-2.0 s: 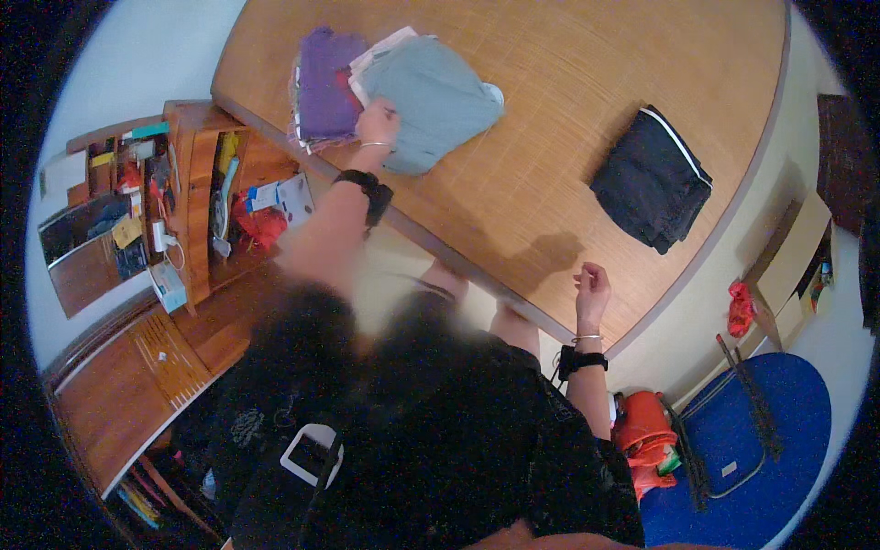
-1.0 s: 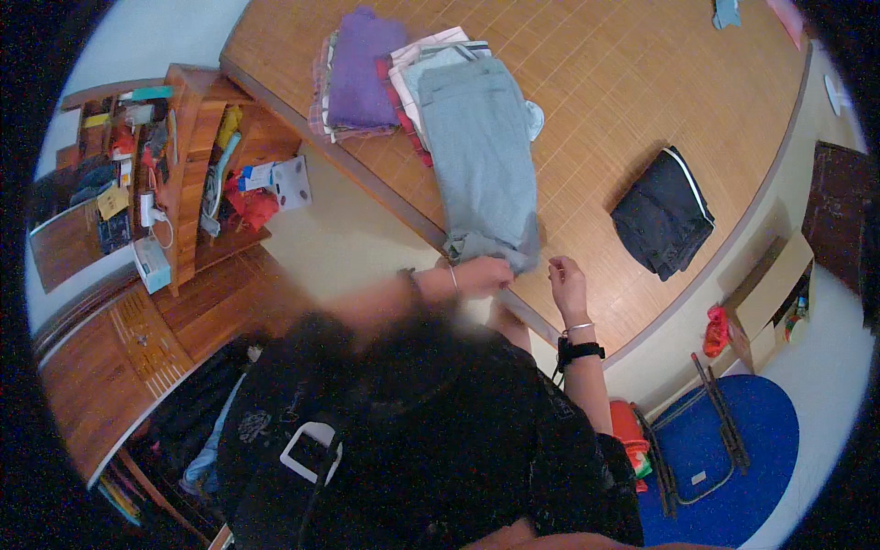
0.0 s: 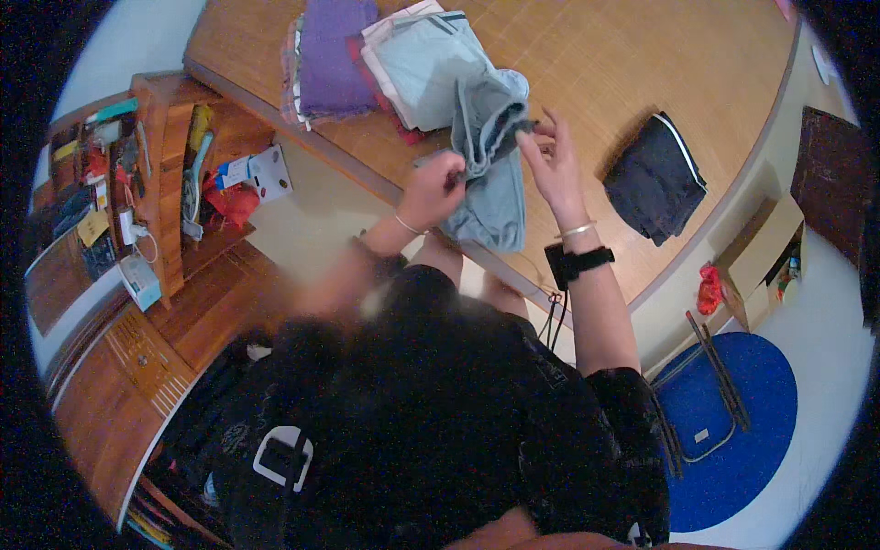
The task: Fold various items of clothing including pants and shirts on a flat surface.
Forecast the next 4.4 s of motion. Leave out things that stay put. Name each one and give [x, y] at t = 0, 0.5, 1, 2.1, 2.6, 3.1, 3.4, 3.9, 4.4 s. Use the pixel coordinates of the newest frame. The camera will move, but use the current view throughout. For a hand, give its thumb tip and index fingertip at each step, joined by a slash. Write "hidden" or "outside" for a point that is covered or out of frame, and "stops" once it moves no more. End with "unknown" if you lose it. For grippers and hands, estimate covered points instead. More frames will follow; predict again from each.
gray-blue sweatpants: [488, 154] [482, 177] [492, 186] [577, 171] hidden [794, 279] [682, 278] [549, 371] [527, 484]
left hand: [461, 179]/[459, 167] [448, 162]/[449, 139] [475, 144]/[484, 128] [481, 19]/[475, 29] unknown
right hand: [523, 136]/[535, 119] [528, 183]/[526, 168] [534, 200]/[535, 184] [724, 208]/[708, 196] unknown

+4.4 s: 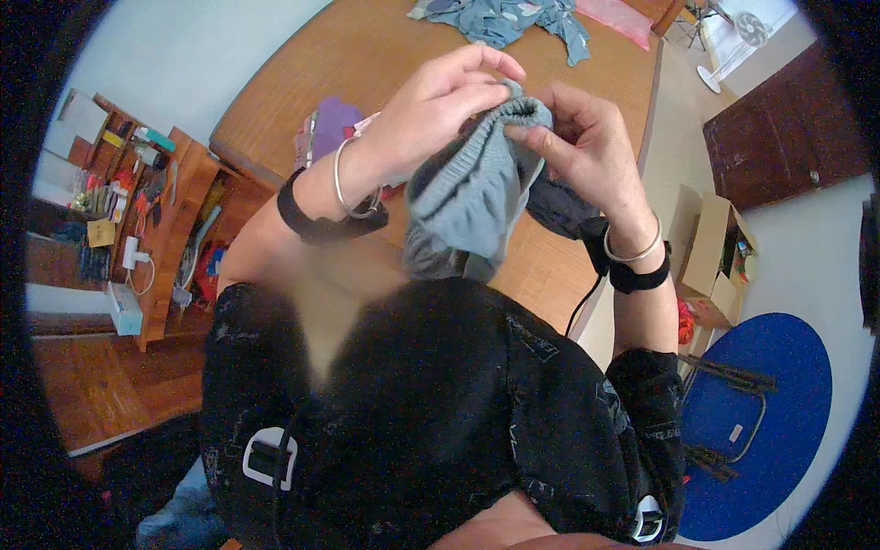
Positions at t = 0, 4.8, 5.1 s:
gray-blue sweatpants: [470, 192] [355, 80] [348, 96]
right hand: [519, 138]/[524, 121] [516, 238]/[515, 237] [523, 247]/[525, 248]

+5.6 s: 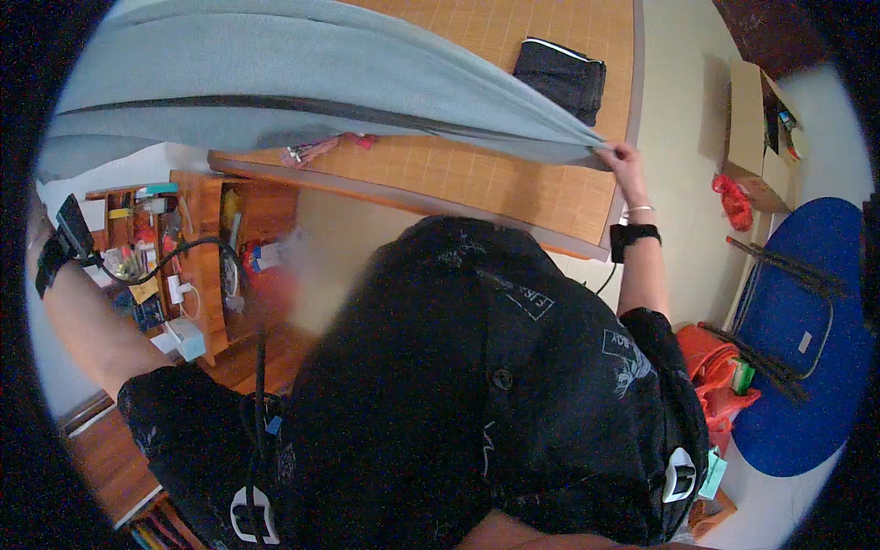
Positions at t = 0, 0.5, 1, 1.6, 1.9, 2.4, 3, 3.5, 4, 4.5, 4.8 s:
gray-blue sweatpants: [316, 85] [357, 110] [435, 161] [475, 155] [492, 154] [473, 149] [447, 147] [462, 157] [461, 163] [471, 175] [451, 153]
right hand: [600, 152]/[600, 149] [647, 138]/[645, 136] [673, 166]/[662, 171] [686, 177]/[684, 179] [667, 186]/[671, 188] [564, 164]/[570, 159] [392, 167]/[391, 153] [489, 202]/[496, 193] [539, 219]/[546, 216] [539, 211]/[543, 214] [534, 207]/[535, 211]

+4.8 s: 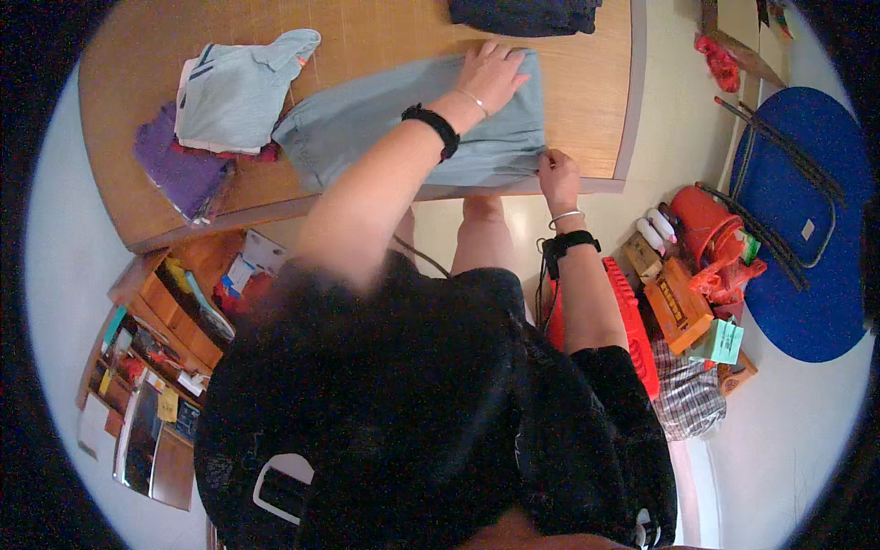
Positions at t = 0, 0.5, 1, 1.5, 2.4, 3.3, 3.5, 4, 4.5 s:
gray-blue sweatpants: [406, 117] [458, 142] [445, 130] [413, 133] [463, 126] [461, 111] [480, 69] outside outside
left hand: [524, 73]/[520, 59] [510, 58]/[512, 55] [503, 51]/[499, 48] [322, 154]/[281, 149] [422, 151]/[406, 136] [426, 128]/[417, 118] [432, 94]/[421, 78] [430, 27]/[412, 5] [237, 139]/[221, 148]
right hand: [547, 154]/[548, 157] [546, 186]/[542, 192] [540, 186]/[536, 191] [546, 193]/[546, 196] [560, 167]/[556, 164] [499, 124]/[521, 107] [532, 89]/[541, 68] [557, 10]/outside [545, 74]/[553, 52]

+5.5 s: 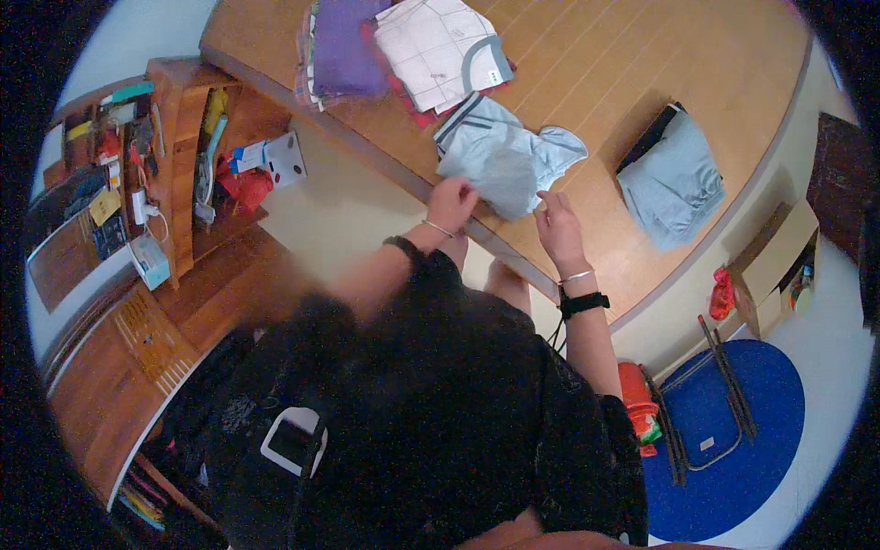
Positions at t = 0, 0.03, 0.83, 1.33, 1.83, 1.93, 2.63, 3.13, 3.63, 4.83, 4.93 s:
light blue shirt with dark stripes: [502, 155] [502, 156] [502, 163] [501, 177] [496, 175] [495, 175] [493, 170] [498, 183] [493, 183] [533, 257] [534, 270]
left hand: [476, 195]/[470, 191] [469, 189]/[463, 186] [449, 147]/[439, 141] [449, 150]/[443, 142] [462, 153]/[451, 147] [459, 148]/[447, 144] [469, 129]/[465, 133] [496, 175]/[496, 168] [451, 152]/[448, 147] [375, 149]/[388, 131] [369, 152]/[380, 133]
right hand: [542, 213]/[543, 196] [541, 214]/[542, 196] [523, 241]/[519, 234] [525, 229]/[527, 222] [495, 238]/[497, 228] [492, 244]/[495, 237] [502, 229]/[494, 217] [517, 169]/[519, 156] [537, 165]/[536, 161] [714, 298]/[728, 273] [708, 309]/[725, 284]

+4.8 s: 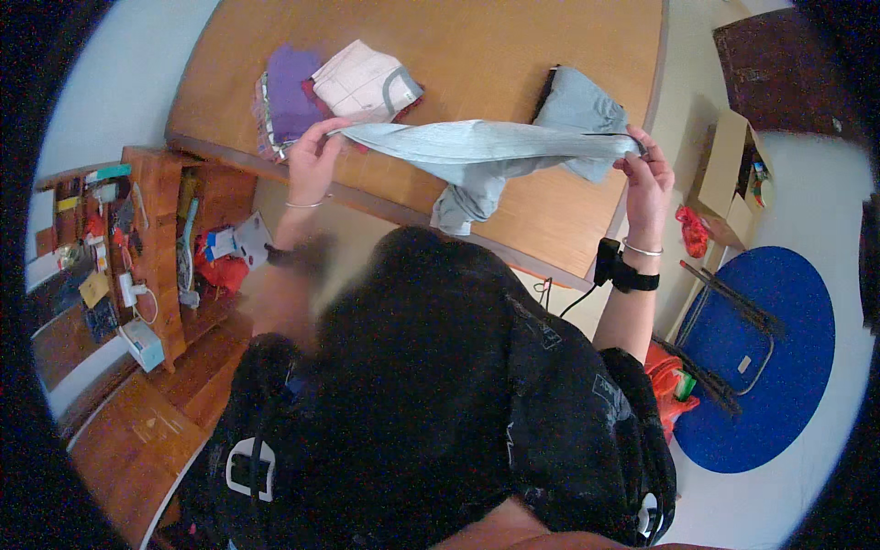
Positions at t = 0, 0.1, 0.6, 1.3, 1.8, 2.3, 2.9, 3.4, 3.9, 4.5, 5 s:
light blue shirt with dark stripes: [474, 154] [477, 158] [485, 174] [484, 131] [497, 129] [468, 211] [477, 263] [490, 235] [498, 191] [469, 214] [466, 210]
left hand: [346, 137]/[354, 122] [343, 139]/[348, 124] [323, 141]/[328, 133] [187, 80]/[200, 74] [193, 100]/[207, 93] [244, 112]/[243, 107] [521, 186]/[542, 138] [506, 174]/[519, 149] [423, 160]/[427, 150] [455, 243]/[455, 197] [440, 237]/[456, 223]
right hand: [637, 153]/[637, 131] [636, 160]/[637, 136] [638, 169]/[639, 142] [755, 169]/[763, 143] [771, 179]/[768, 171] [728, 268]/[730, 264] [519, 216]/[537, 175] [524, 184]/[542, 166] [570, 156]/[588, 146] [476, 229]/[486, 211] [478, 237]/[481, 220]

